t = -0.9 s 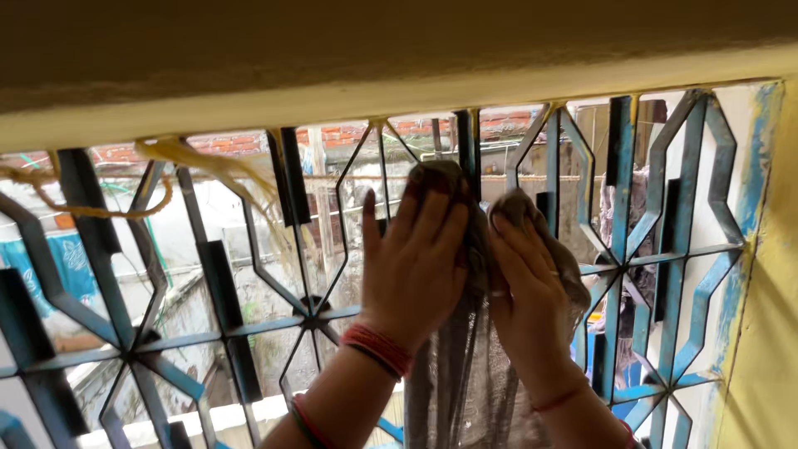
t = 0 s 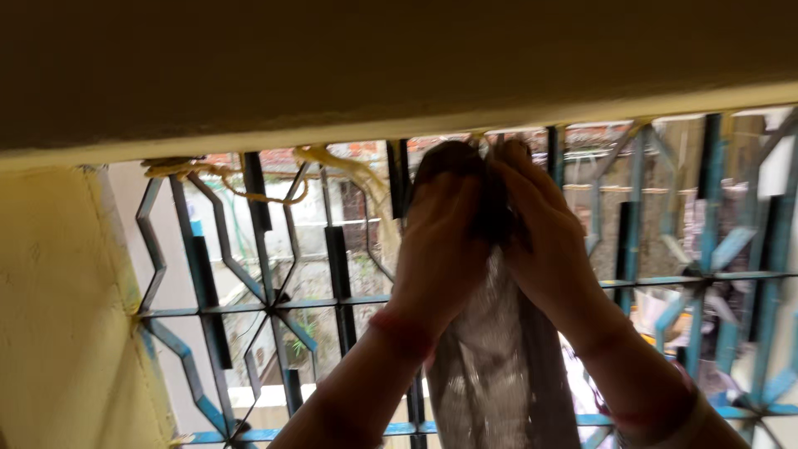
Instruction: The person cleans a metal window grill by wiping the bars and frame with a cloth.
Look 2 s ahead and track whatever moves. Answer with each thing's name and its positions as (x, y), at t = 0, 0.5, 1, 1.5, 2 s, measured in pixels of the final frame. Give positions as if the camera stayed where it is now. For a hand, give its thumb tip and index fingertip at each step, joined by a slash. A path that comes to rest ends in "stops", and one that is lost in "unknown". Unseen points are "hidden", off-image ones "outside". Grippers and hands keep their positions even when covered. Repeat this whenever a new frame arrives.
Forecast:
grey-brown cleaning cloth: (493, 281) (507, 322) (494, 386) (419, 335) (414, 384)
left hand: (478, 232)/(479, 191) (500, 300)/(497, 262) (481, 407)/(477, 378) (406, 286)/(393, 231) (395, 369)/(381, 325)
right hand: (518, 217)/(504, 166) (525, 311)/(514, 262) (520, 373)/(503, 326) (429, 289)/(412, 240) (424, 376)/(424, 324)

